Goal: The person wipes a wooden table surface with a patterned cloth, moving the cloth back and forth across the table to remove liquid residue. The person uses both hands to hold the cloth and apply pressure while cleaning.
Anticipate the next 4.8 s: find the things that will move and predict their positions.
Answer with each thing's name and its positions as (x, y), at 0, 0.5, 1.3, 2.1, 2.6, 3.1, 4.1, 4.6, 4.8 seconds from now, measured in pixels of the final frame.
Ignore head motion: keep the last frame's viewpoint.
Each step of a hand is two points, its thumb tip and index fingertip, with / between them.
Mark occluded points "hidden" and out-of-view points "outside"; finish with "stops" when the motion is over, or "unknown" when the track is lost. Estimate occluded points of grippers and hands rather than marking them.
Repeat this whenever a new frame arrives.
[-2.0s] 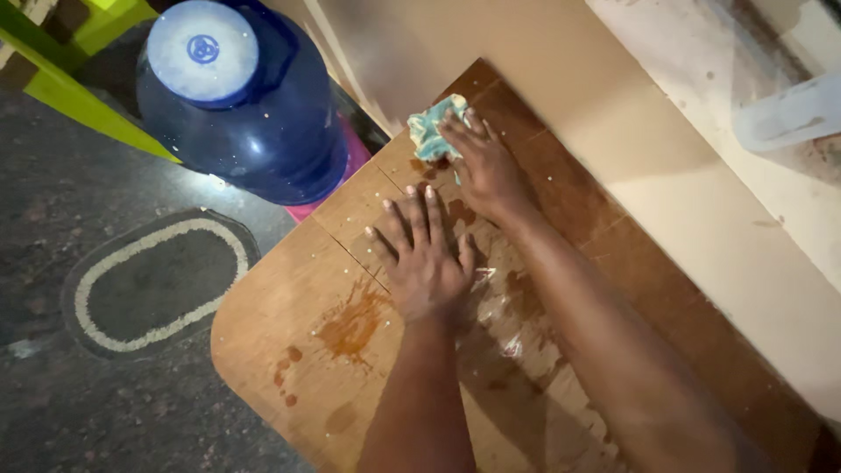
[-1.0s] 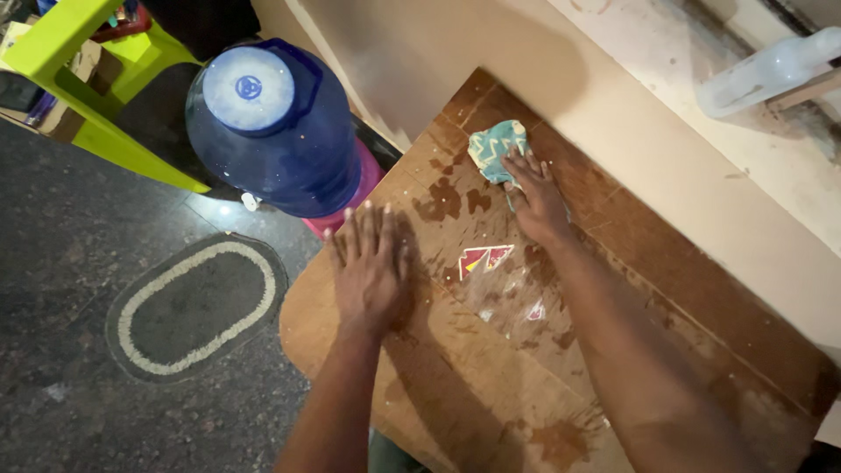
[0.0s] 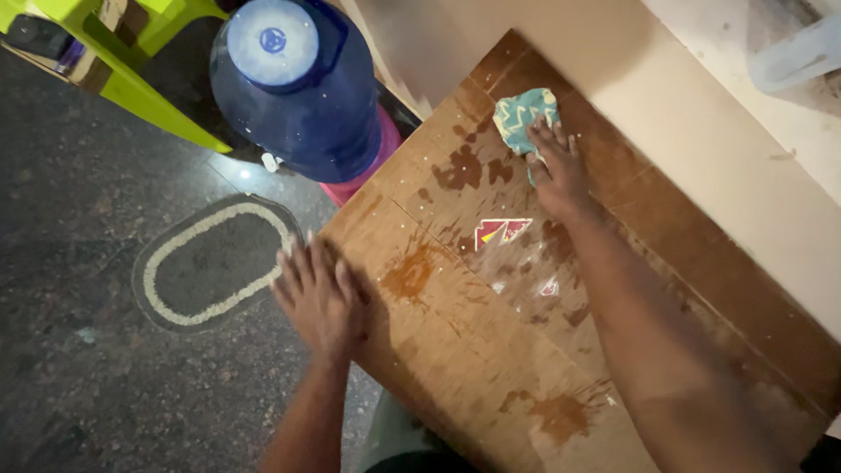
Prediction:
teal and cream patterned cloth: (528, 124) (528, 124) (508, 138) (509, 132) (502, 136) (489, 144) (430, 209) (401, 194) (392, 182)
left hand: (340, 264)/(308, 237) (340, 216)/(335, 224) (348, 221)/(337, 204) (374, 242)/(360, 191) stops
right hand: (530, 160)/(528, 127) (530, 158)/(529, 127) (505, 163)/(505, 131) (507, 161)/(506, 132) (498, 171)/(497, 143) (487, 180)/(485, 152) (453, 247)/(426, 216) (431, 221)/(395, 198) (406, 212)/(384, 187)

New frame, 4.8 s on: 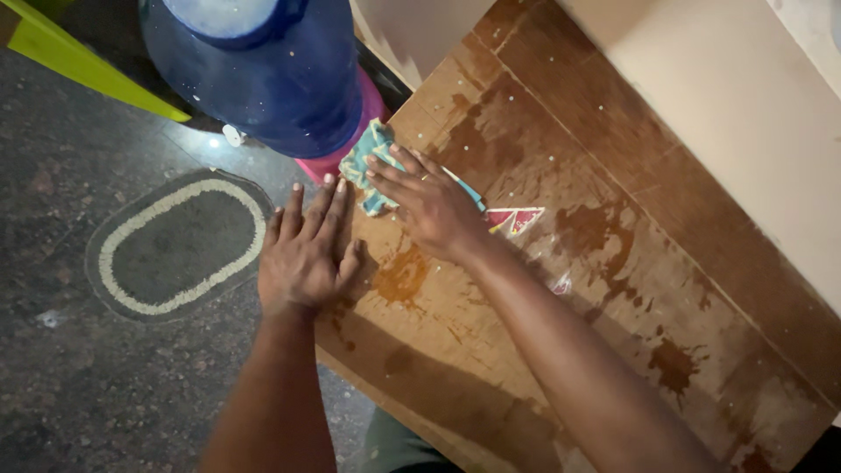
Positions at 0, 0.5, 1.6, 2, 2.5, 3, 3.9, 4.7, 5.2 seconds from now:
teal and cream patterned cloth: (377, 167) (370, 156) (463, 62) (410, 109) (388, 128) (462, 55) (364, 172) (396, 182) (509, 91)
right hand: (396, 204)/(367, 172) (398, 200)/(366, 156) (483, 89)/(460, 58) (438, 147)/(409, 117) (432, 146)/(389, 124) (473, 88)/(460, 55) (396, 197)/(365, 173) (434, 214)/(402, 186) (521, 131)/(503, 88)

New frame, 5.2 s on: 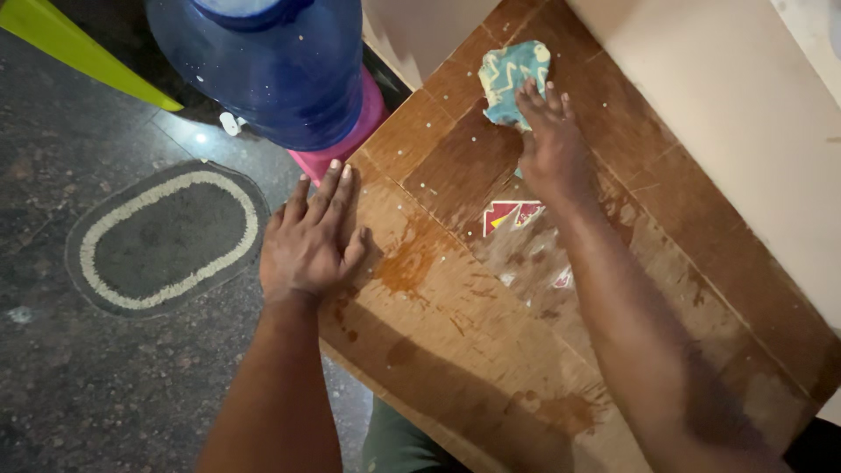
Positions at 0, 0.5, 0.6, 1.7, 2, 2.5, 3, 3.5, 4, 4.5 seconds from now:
teal and cream patterned cloth: (516, 85) (444, 167) (433, 189) (463, 209) (466, 215) (563, 130) (563, 130) (563, 128) (549, 144) (481, 210)
right hand: (526, 126)/(511, 82) (472, 208)/(450, 171) (468, 227)/(445, 193) (492, 251)/(471, 212) (498, 238)/(474, 209) (582, 177)/(573, 133) (563, 178)/(564, 136) (561, 176)/(561, 139) (547, 193)/(545, 156) (497, 258)/(488, 221)

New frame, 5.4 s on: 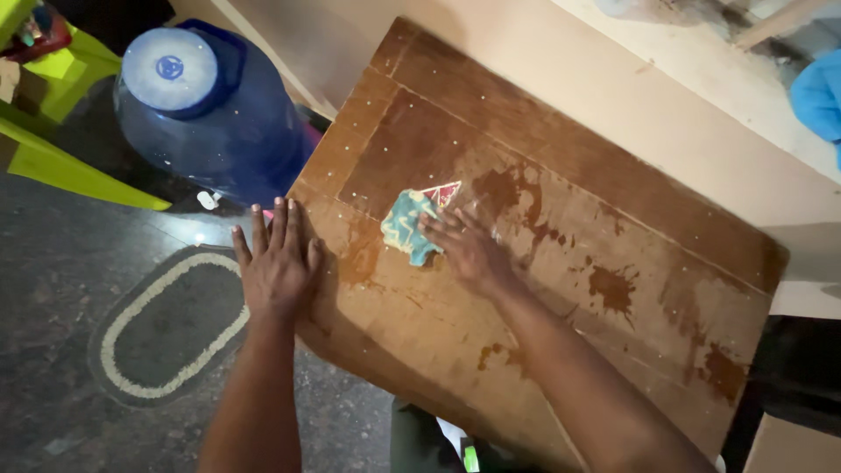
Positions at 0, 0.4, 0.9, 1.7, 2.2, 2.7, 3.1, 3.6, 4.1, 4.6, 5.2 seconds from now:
teal and cream patterned cloth: (415, 227) (448, 169) (430, 234) (473, 144) (438, 189) (429, 244) (397, 209) (476, 257) (433, 226) (443, 201) (478, 147)
left hand: (314, 237)/(290, 197) (443, 271)/(412, 236) (440, 267)/(402, 237) stops
right hand: (449, 246)/(419, 224) (478, 197)/(456, 169) (453, 264)/(435, 237) (508, 161)/(477, 143) (471, 223)/(441, 191) (460, 271)/(434, 254) (423, 236)/(397, 204) (502, 285)/(481, 257) (452, 254)/(435, 222) (476, 222)/(446, 194) (488, 170)/(479, 138)

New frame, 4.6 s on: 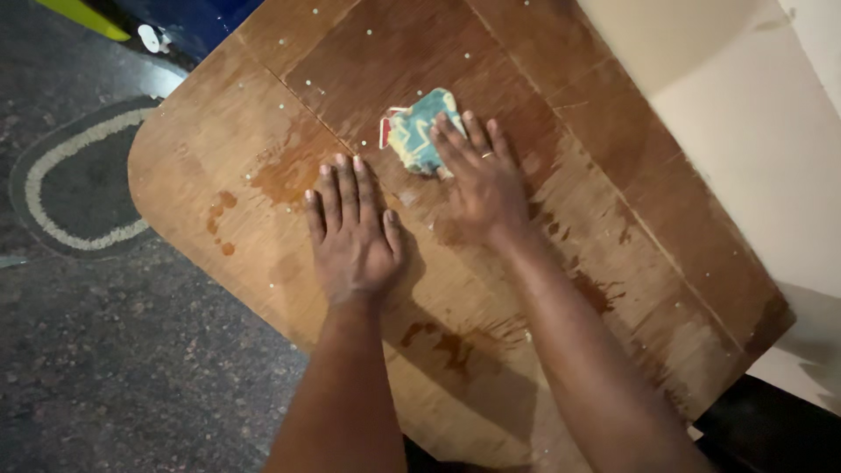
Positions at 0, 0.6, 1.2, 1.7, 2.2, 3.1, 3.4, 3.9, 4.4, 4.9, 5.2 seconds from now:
teal and cream patterned cloth: (426, 133) (493, 75) (416, 131) (388, 158) (400, 177) (429, 141) (420, 139) (342, 93) (378, 125) (442, 208) (484, 161)
right hand: (458, 174)/(432, 124) (496, 110)/(500, 62) (417, 180)/(412, 136) (397, 209)/(384, 151) (440, 190)/(448, 153) (413, 185)/(420, 121) (407, 174)/(401, 117) (336, 136)/(319, 80) (388, 170)/(363, 119) (444, 255)/(431, 202) (487, 201)/(483, 144)

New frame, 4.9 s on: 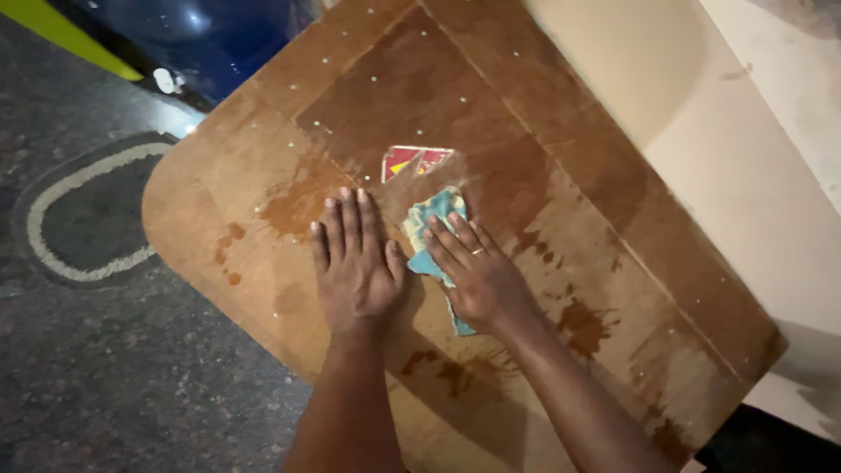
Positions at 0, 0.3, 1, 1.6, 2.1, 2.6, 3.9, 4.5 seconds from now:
teal and cream patterned cloth: (439, 238) (478, 194) (515, 207) (527, 222) (579, 187) (460, 277) (525, 258) (522, 268)
right hand: (442, 284)/(429, 232) (483, 231)/(477, 178) (493, 236)/(517, 192) (511, 235)/(545, 200) (558, 203)/(587, 173) (453, 321)/(463, 273) (516, 288)/(539, 246) (508, 300)/(524, 255)

